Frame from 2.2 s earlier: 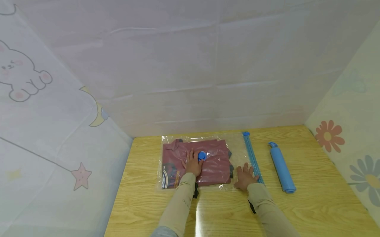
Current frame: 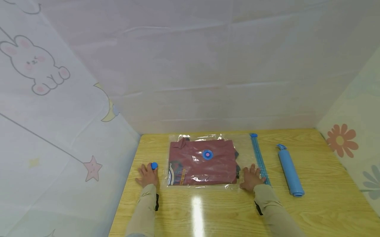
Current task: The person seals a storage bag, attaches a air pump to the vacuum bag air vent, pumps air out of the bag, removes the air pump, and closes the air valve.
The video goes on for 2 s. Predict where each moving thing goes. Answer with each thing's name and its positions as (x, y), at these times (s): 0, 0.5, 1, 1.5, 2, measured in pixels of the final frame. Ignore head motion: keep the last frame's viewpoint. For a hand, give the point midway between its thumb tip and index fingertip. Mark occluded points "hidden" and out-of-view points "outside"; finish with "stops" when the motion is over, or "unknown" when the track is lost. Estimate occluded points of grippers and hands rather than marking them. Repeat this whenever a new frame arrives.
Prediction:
left hand: (157, 167) (156, 167) (156, 167) (155, 162) (190, 171)

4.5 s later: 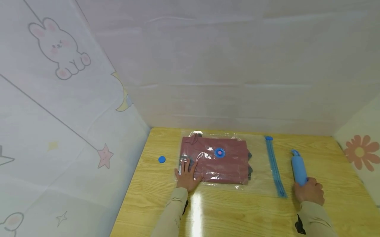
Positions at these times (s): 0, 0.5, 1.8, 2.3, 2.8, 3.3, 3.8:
blue hand air pump: (300, 176) (301, 174) (290, 160) (276, 156) (267, 151) (257, 146) (243, 144)
right hand: (310, 183) (312, 184) (295, 165) (279, 157) (270, 153) (258, 147) (247, 143)

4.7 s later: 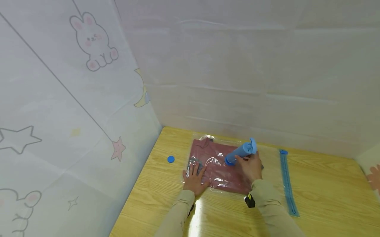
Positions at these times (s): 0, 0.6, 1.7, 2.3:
right hand: (247, 153) (245, 155) (243, 144) (239, 143)

